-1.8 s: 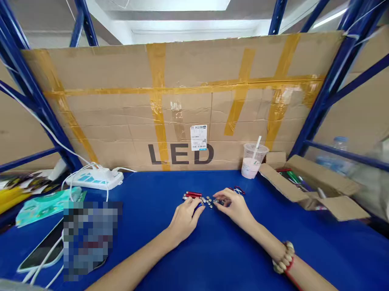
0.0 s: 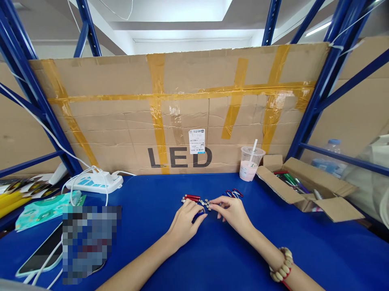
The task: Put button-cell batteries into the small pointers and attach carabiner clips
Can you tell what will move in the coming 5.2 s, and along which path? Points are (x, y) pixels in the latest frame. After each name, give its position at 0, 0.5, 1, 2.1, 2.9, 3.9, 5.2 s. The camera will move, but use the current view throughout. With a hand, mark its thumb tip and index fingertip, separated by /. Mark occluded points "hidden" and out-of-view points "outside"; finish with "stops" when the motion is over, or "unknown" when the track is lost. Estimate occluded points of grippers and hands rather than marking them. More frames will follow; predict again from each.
small blue pointer: (201, 212) (202, 212) (206, 218) stops
left hand: (206, 213)/(206, 213) (206, 213)/(207, 211) (208, 219)/(211, 221) (207, 217)/(209, 219) (209, 219)/(209, 220) (210, 219)/(209, 223) (204, 216)/(210, 217)
right hand: (208, 204)/(208, 205) (208, 205)/(207, 207) (206, 218)/(210, 218) (206, 216)/(210, 215) (206, 214)/(208, 215) (205, 215)/(207, 215) (207, 214)/(212, 216)

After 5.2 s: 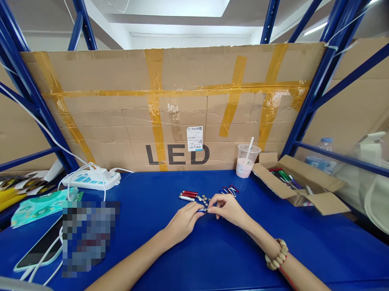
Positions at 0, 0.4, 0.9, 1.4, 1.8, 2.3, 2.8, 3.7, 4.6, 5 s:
left hand: (201, 210)/(206, 212) (202, 213)/(205, 218) (202, 209)/(204, 213) (202, 208)/(205, 213) (203, 210)/(206, 213) (201, 215)/(205, 219) (203, 211)/(205, 213) (198, 206)/(204, 203) (199, 213)/(201, 216) (200, 211)/(204, 211)
right hand: (204, 209)/(209, 210) (204, 211)/(209, 222) (202, 209)/(210, 222) (203, 207)/(207, 220) (204, 210)/(207, 220) (204, 215)/(208, 224) (202, 210)/(210, 225) (203, 206)/(204, 204) (202, 211)/(206, 213) (203, 210)/(206, 213)

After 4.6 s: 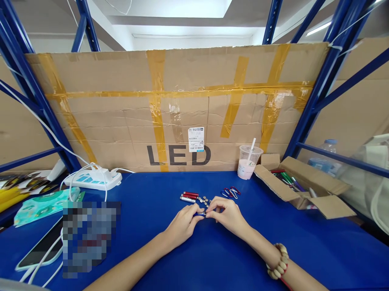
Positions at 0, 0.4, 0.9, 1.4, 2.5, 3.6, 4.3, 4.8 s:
left hand: (200, 215)/(202, 217) (201, 212)/(205, 213) (201, 210)/(206, 209) (201, 215)/(201, 218) (202, 214)/(207, 213) stops
right hand: (203, 213)/(207, 214) (204, 211)/(207, 214) (202, 207)/(208, 210) (205, 210)/(208, 219) (205, 208)/(211, 224) (203, 208)/(210, 219) (204, 210)/(209, 216) (204, 214)/(209, 216)

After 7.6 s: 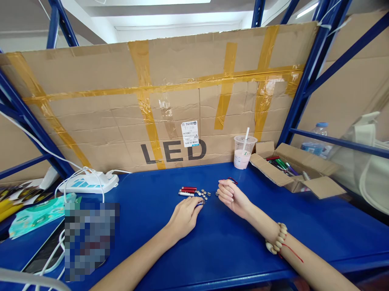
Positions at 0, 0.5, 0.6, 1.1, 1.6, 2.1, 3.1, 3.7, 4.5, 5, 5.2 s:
right hand: (217, 178)/(230, 192) (218, 178)/(231, 192) (220, 177)/(232, 192) (221, 175)/(233, 190) (219, 175)/(231, 190) (221, 175)/(234, 191) (224, 170)/(231, 187) (220, 176)/(231, 191) (206, 187)/(207, 188) (201, 196)/(201, 196) (201, 200)/(200, 198)

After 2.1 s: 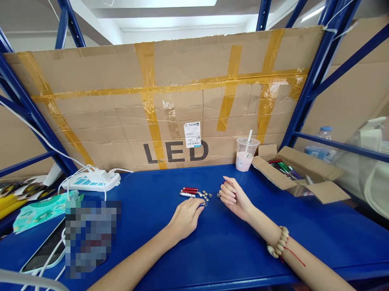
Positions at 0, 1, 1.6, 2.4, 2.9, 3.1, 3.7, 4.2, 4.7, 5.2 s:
right hand: (224, 176)/(236, 193) (226, 172)/(233, 189) (223, 178)/(233, 193) (208, 188)/(208, 189) (203, 196)/(202, 197) (202, 200)/(202, 199) stops

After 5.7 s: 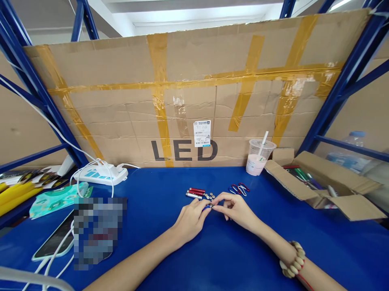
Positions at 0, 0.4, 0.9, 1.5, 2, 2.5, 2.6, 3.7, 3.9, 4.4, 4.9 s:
silver button-cell battery: hidden (213, 201) (212, 202) (214, 208) (217, 213) hidden hidden hidden hidden hidden hidden
left hand: (209, 207)/(213, 205) (204, 204)/(209, 203) (208, 206)/(210, 206) (210, 208)/(213, 208) (211, 211)/(216, 214) (212, 212)/(216, 214) (212, 212)/(216, 213) (212, 214)/(217, 212) (212, 215)/(217, 216) (211, 213)/(215, 210) (211, 211)/(216, 210)
right hand: (212, 207)/(212, 206) (214, 200)/(214, 201) (214, 201)/(214, 203) (213, 208)/(214, 208) (214, 212)/(217, 211) (214, 214)/(216, 213) (214, 214)/(217, 213) (214, 214)/(217, 212) (214, 214)/(217, 212) (214, 212)/(217, 211) (215, 210)/(217, 209)

